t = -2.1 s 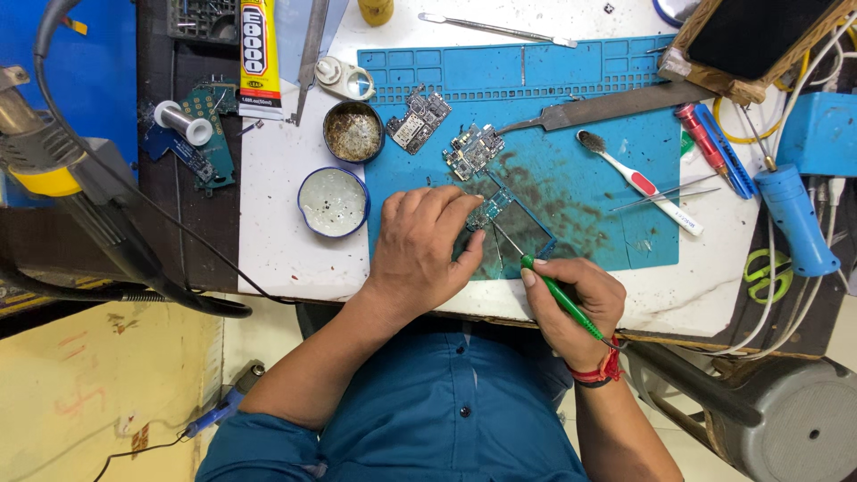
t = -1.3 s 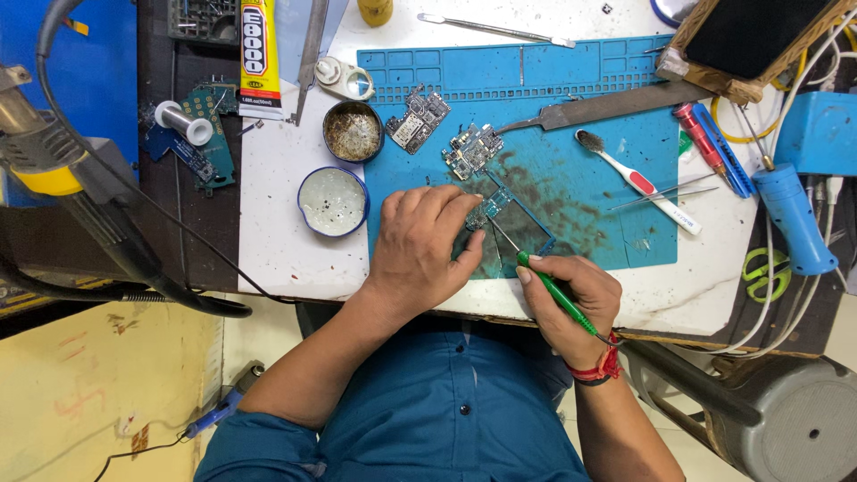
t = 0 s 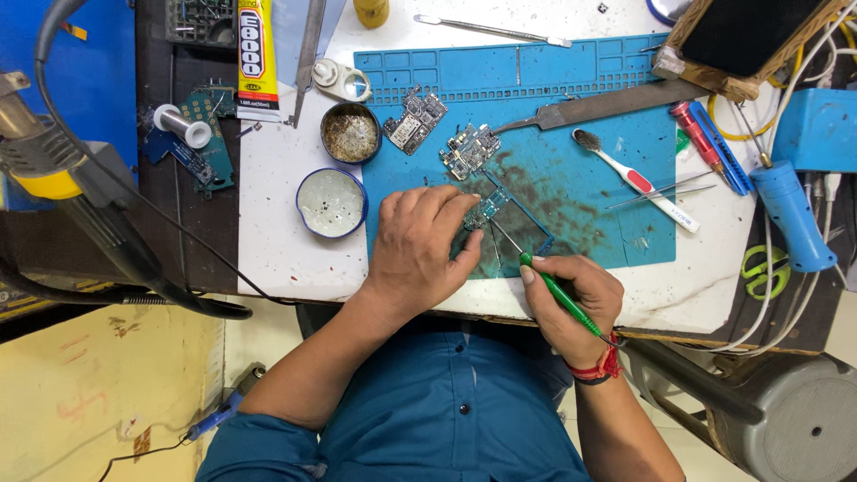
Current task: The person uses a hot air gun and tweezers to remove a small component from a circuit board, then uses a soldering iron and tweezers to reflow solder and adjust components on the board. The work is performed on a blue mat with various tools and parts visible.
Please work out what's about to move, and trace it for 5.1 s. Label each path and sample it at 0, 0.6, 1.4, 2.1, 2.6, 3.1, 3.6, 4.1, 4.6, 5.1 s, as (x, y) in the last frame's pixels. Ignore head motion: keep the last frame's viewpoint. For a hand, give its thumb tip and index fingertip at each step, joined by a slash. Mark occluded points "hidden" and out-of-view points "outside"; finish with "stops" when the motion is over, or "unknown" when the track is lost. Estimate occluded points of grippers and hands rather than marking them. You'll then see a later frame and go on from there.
green-handled soldering iron: (548, 281) (548, 283) (549, 281) (555, 276) (553, 275) (550, 270) (821, 136) (789, 11) outside outside
right hand: (529, 271)/(535, 261) (529, 271)/(536, 262) (534, 270)/(540, 262) (536, 264)/(544, 256) (534, 264)/(541, 254) (530, 260)/(538, 251) (704, 110)/outside outside outside outside

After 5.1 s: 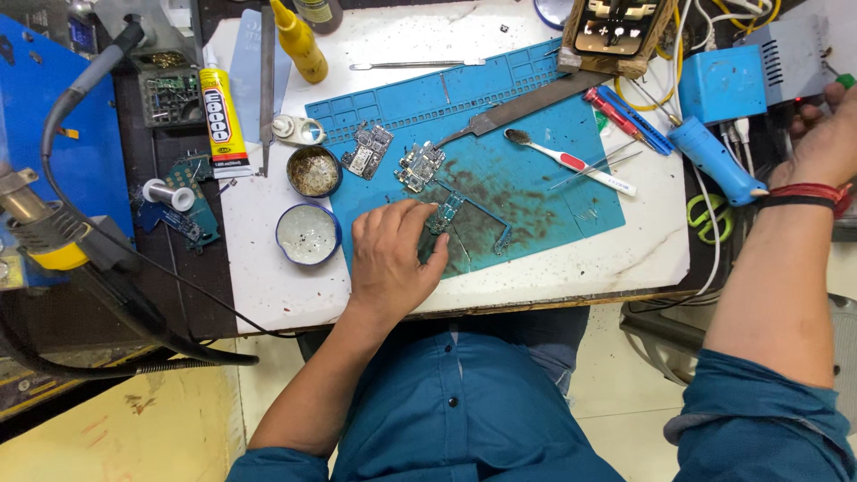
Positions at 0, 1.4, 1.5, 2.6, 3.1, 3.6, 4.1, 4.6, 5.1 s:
black hot air gun with yellow collar: (74, 266) (74, 266) (74, 266) (74, 266) (74, 266) (45, 240) (444, 246) (414, 255) (271, 313)
left hand: (443, 239)/(431, 206) (450, 235)/(428, 198) (451, 235)/(428, 197) (451, 244)/(432, 208) (160, 319)/(107, 313) (107, 320)/(98, 313) (381, 333)/(353, 305) (388, 342)/(349, 278) (232, 389)/(217, 357)
right hand: outside/(835, 76) (485, 228)/(492, 205) (475, 226)/(480, 199) (590, 15)/outside (509, 239)/(567, 204) (509, 252)/(546, 226) (412, 310)/(393, 298) (391, 313)/(362, 298) (426, 240)/(482, 175)

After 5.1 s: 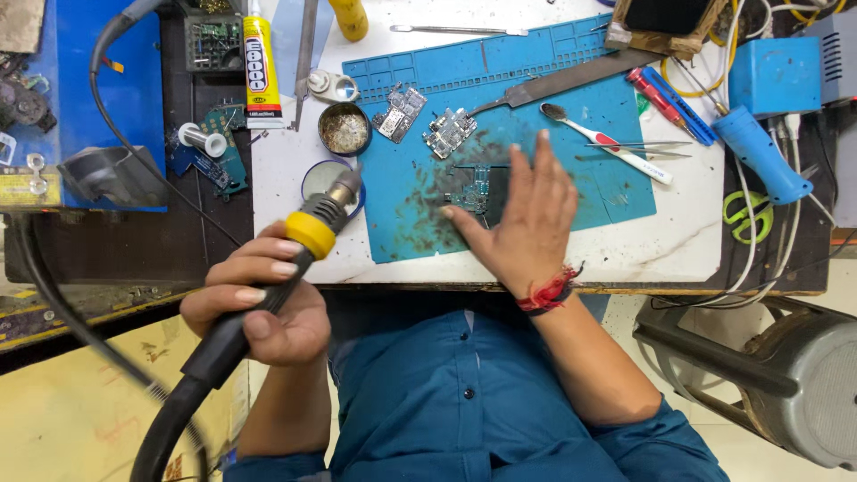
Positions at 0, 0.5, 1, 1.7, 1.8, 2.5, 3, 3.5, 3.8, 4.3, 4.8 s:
teal circuit board with long thin arm: (477, 191) (477, 191) (477, 191) (476, 200) (474, 200) (461, 186) stops
black hot air gun with yellow collar: (295, 254) (350, 248) (341, 241) (365, 211) (365, 201) (394, 121) (333, 117) (255, 135) (369, 106) (390, 119) (392, 112)
metal tweezers: (637, 149) (637, 149) (596, 167) (531, 196) (515, 193) (541, 233) (441, 267) (380, 183) (584, 154) (511, 202) (501, 191)
round blue tin of white flux paste: (328, 185) (328, 185) (328, 185) (328, 185) (328, 185) (328, 185) (328, 185) (356, 199) (543, 135) stops
left hand: (252, 317)/(240, 288) (347, 249)/(336, 240) (290, 263)/(316, 236) (395, 190)/(381, 215) (390, 173)/(375, 200) (424, 78)/(403, 109) (314, 70)/(314, 93) (97, 153)/(152, 163) (385, 60)/(366, 93) (424, 76)/(399, 115) (426, 69)/(401, 105)
right hand: (451, 212)/(515, 149) (545, 182)/(556, 148) (633, 143)/(640, 136) (510, 217)/(511, 170) (497, 219)/(498, 167) (509, 214)/(512, 185) (426, 267)/(415, 234) (359, 241)/(370, 176) (517, 174)/(571, 126) (483, 210)/(489, 177) (475, 176)/(481, 161)

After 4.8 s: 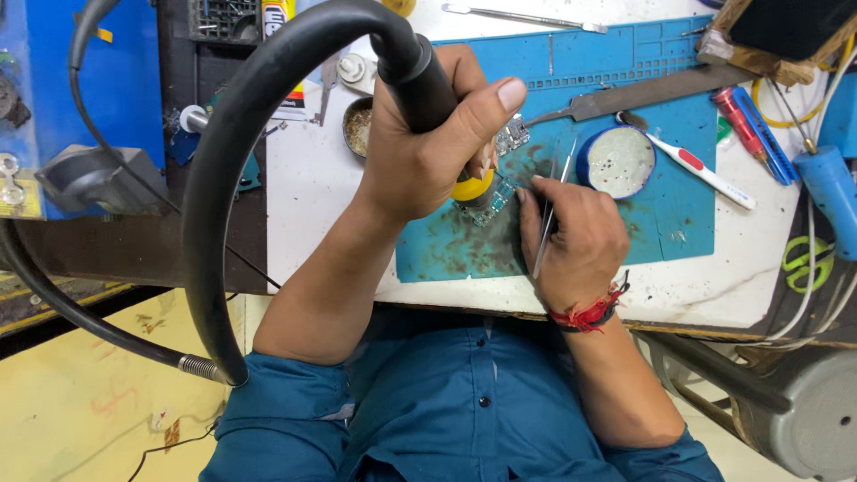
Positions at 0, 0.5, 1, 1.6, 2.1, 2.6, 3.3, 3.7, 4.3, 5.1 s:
metal tweezers: (550, 214) (573, 256) (567, 252) (560, 257) stops
left hand: (509, 93)/(466, 132) (515, 101)/(478, 137) (515, 102)/(479, 137) (515, 105)/(483, 140) (514, 103)/(480, 139) stops
right hand: (524, 197)/(537, 183) (551, 245)/(566, 224) (537, 247)/(552, 234) (527, 249)/(543, 240) stops

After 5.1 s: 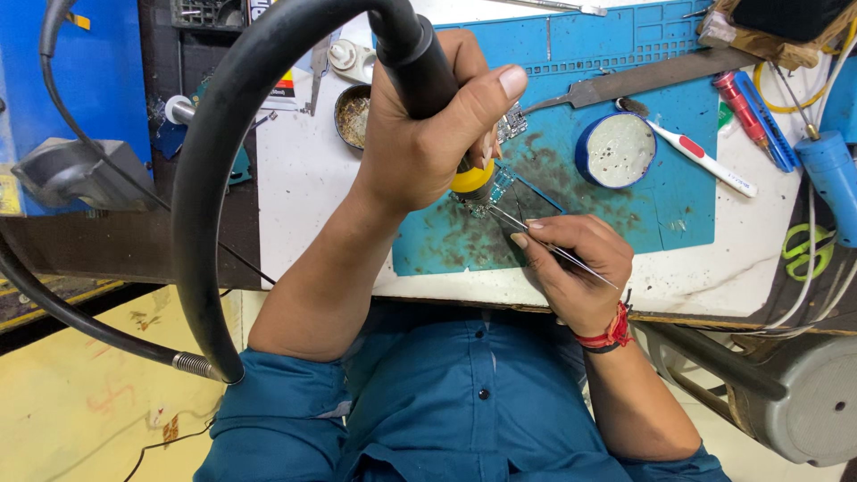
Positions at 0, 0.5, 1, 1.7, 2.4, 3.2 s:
black hot air gun with yellow collar: (449, 130) (446, 127) (433, 125) (408, 168) outside (57, 149)
metal tweezers: (553, 246) (553, 245) (590, 228) (600, 224) (588, 231) (586, 227)
left hand: (509, 82)/(476, 121) (509, 77)/(471, 117) (481, 66)/(448, 117) (379, 117)/(386, 162) outside/(46, 230) (69, 255)/(135, 219)
right hand: (520, 239)/(535, 231) (522, 238)/(536, 230) (565, 215)/(579, 205) (569, 206)/(589, 197) (563, 221)/(583, 209) (558, 218)/(578, 206)

